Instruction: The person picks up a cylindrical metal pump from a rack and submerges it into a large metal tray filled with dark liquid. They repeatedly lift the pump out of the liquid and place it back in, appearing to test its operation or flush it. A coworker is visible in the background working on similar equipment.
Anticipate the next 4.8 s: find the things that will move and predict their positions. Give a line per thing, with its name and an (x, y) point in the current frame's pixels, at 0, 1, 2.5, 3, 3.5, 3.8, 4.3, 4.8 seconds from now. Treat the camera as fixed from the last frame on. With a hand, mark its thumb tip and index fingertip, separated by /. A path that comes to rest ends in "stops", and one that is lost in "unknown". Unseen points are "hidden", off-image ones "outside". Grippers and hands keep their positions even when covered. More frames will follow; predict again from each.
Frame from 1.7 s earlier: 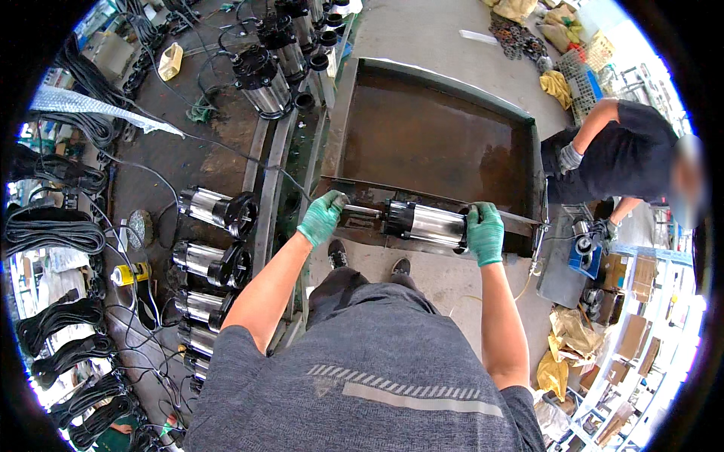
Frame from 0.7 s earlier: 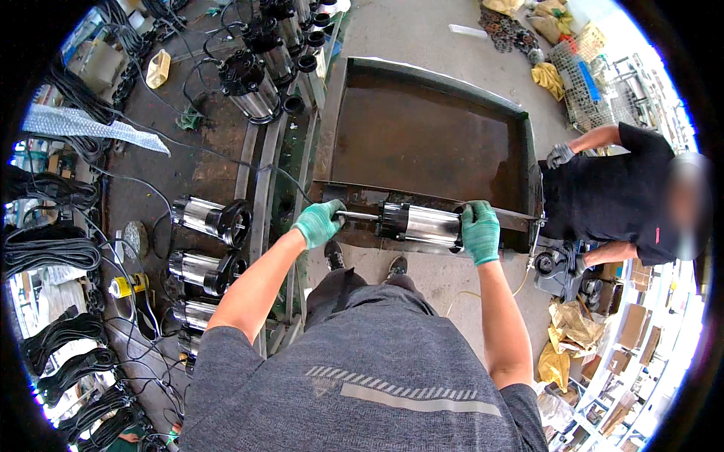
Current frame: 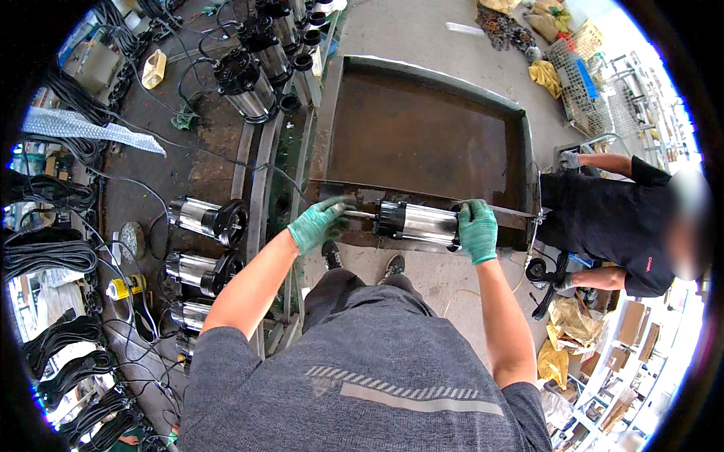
steel cylindrical pump with black ends: (422, 223) (424, 223) (426, 222) (429, 222) (438, 226) (438, 226) (438, 226) (421, 224)
air nozzle with yellowish hose: (532, 240) (532, 240) (532, 240) (532, 240) (532, 240) (523, 243) (421, 242) (310, 228)
left hand: (344, 207)/(350, 205) (344, 217)/(333, 201) (338, 216)/(334, 204) (331, 210)/(329, 210) (311, 197)/(313, 198) (294, 221)/(292, 216) (406, 218)/(408, 214) (307, 193)/(315, 208)
right hand: (464, 206)/(465, 206) (464, 208)/(465, 207) (460, 207)/(461, 206) (453, 205)/(455, 206) (496, 214)/(499, 209) (521, 241)/(517, 245) (406, 273)/(405, 252) (455, 216)/(454, 208)

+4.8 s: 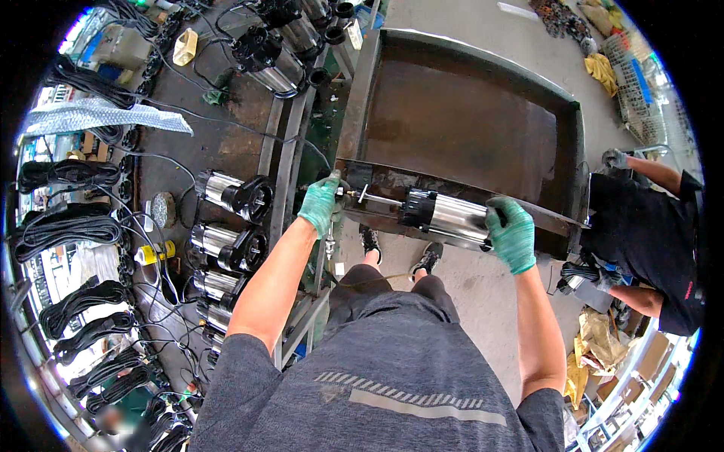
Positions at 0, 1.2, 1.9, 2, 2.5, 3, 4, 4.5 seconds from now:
steel cylindrical pump with black ends: (452, 217) (455, 216) (460, 217) (460, 217) (455, 216) (512, 159) (470, 140) (470, 144)
metal T-handle fitting: (374, 198) (374, 198) (374, 198) (374, 198) (374, 198) (439, 119) (420, 128) (423, 130)
air nozzle with yellowish hose: (334, 209) (340, 203) (565, 250) (570, 249) stops
left hand: (336, 172)/(343, 188) (329, 167)/(338, 173) (360, 195)/(361, 183) (339, 189)/(339, 174) (327, 190)/(326, 183) (352, 164)/(349, 158) (387, 152)/(384, 147) (381, 149)/(375, 142)
right hand: (491, 213)/(491, 204) (490, 229)/(494, 211) (557, 267)/(559, 267) (560, 260)/(563, 260) (493, 231)/(495, 218) (554, 168)/(556, 164) (506, 148)/(508, 139) (555, 188)/(557, 189)

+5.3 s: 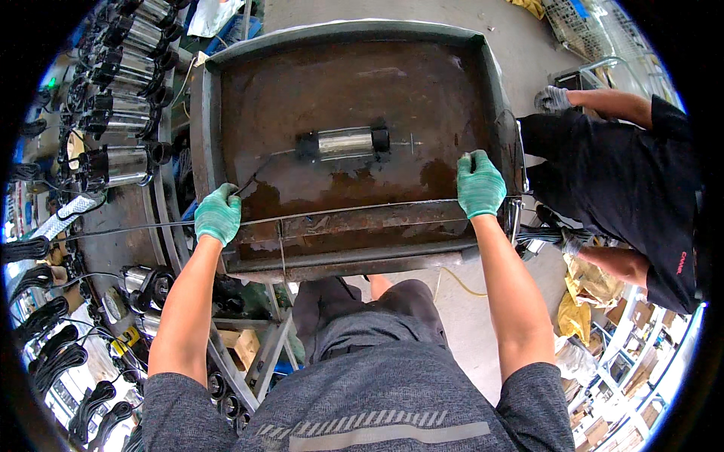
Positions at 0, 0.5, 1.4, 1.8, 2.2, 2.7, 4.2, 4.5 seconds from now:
steel cylindrical pump with black ends: (344, 144) (344, 144) (345, 144) (352, 145) (339, 158) (336, 161) (327, 253) (335, 245)
metal T-handle fitting: (283, 153) (283, 153) (283, 153) (283, 153) (283, 153) (283, 153) (283, 153) (267, 240)
metal T-handle fitting: (407, 142) (407, 142) (411, 143) (404, 150) (384, 167) (380, 173) (413, 249) (425, 241)
left hand: (234, 196)/(234, 189) (231, 195)/(230, 183) (380, 137)/(374, 145) (365, 139)/(355, 147) (340, 156)/(328, 160) (334, 162)/(321, 163) (326, 279)/(309, 249) (240, 265)/(241, 247)
right hand: (466, 156)/(471, 162) (465, 156)/(470, 160) (462, 157)/(466, 163) (460, 156)/(463, 161) (460, 155)/(463, 161) (461, 155)/(463, 160) (409, 250)/(406, 248) (427, 243)/(422, 235)

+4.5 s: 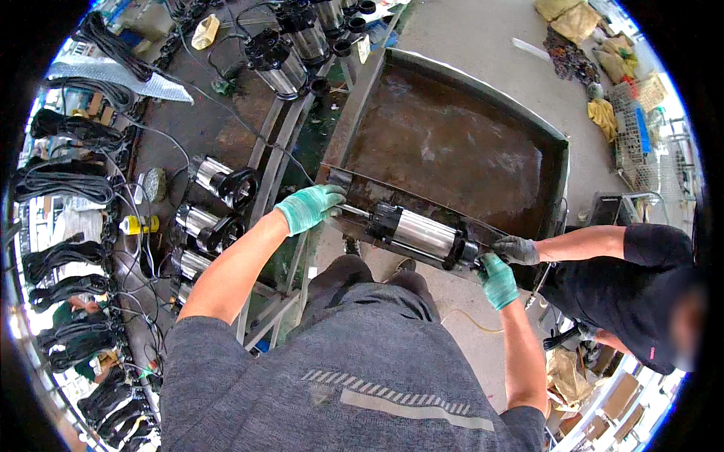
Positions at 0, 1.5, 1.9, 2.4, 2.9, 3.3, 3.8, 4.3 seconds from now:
steel cylindrical pump with black ends: (421, 234) (419, 235) (420, 236) (419, 235) (418, 234) (419, 234) (485, 256) (483, 255)
metal T-handle fitting: (351, 209) (347, 213) (345, 211) (348, 213) (333, 178) (329, 184) stops
left hand: (334, 212)/(342, 198) (344, 207)/(346, 200) (338, 224)/(345, 206) (343, 207)/(346, 207) (331, 172)/(319, 174) (293, 160)/(306, 162) (370, 198)/(389, 230) (410, 207)/(426, 236)
right hand: (481, 265)/(480, 258) (459, 243)/(459, 230) (459, 244)/(459, 232) (457, 243)/(458, 231) (456, 242)/(457, 230) (459, 241)/(458, 229) (494, 259)/(501, 250) (486, 256)/(500, 245)

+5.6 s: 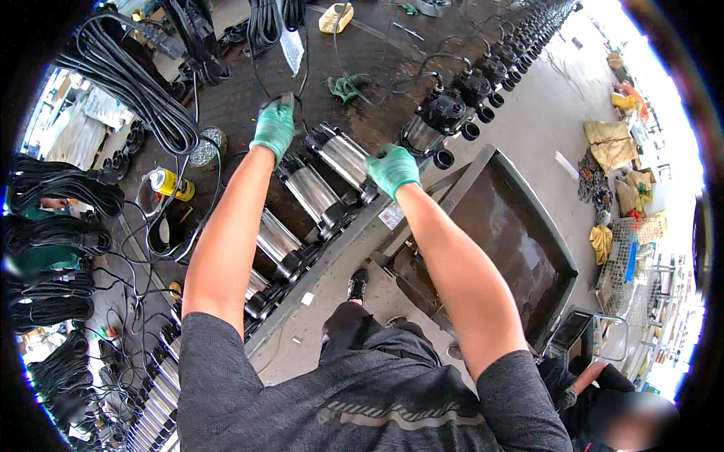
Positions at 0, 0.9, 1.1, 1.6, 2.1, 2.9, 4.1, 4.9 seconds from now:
steel cylindrical pump with black ends: (486, 334) (486, 334) (486, 334) (486, 334) (486, 334) (486, 334) (485, 325) (466, 314)
coiled black power cable: outside outside outside (554, 364) (610, 425) (275, 172) (295, 182) (295, 182)
left hand: (288, 100)/(293, 103) (337, 207)/(329, 191) (423, 256)/(420, 239) (548, 326)/(537, 325) (575, 297)/(561, 296) (268, 133)/(253, 127) (455, 313)/(449, 288) (436, 303)/(429, 274)
right hand: (371, 159)/(377, 158) (424, 333)/(419, 318) (451, 371)/(447, 356) (454, 393)/(451, 380) (459, 390)/(453, 382) (467, 351)/(464, 344) (471, 327)/(479, 321) (479, 321)/(482, 317)

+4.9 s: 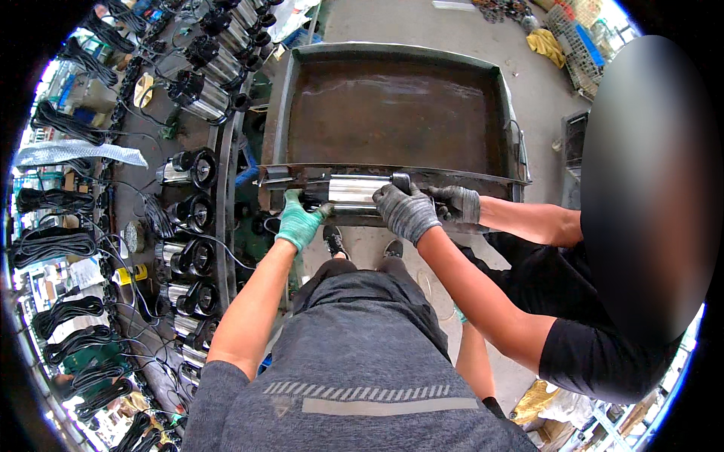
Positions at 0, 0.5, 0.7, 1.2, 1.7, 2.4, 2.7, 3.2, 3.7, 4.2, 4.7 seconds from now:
metal T-handle fitting: hidden hidden (434, 204) (434, 204) (434, 204) (434, 204) (429, 204) (431, 203) (429, 204) (421, 197) (429, 206)
air nozzle with yellowish hose: hidden (449, 270) (451, 232) (453, 229) (455, 228) (508, 238) (519, 218) (522, 200) (526, 199) (526, 217) (526, 217)
left hand: (332, 206)/(307, 187) (332, 208)/(306, 193) (335, 205)/(310, 190) (335, 210)/(311, 193) (341, 210)/(312, 192) (332, 208)/(306, 189) (319, 206)/(297, 189) (311, 202)/(291, 188) (313, 205)/(294, 187) (337, 208)/(310, 189) (342, 205)/(314, 187)
right hand: (408, 192)/(398, 186) (408, 189)/(384, 200) (452, 201)/(446, 204) (456, 199)/(453, 204) (463, 201)/(459, 206) (510, 222)/(513, 218) (520, 209)/(524, 205) (513, 195)/(521, 193) (518, 198)/(521, 196) (420, 208)/(422, 192) (430, 216)/(431, 208)

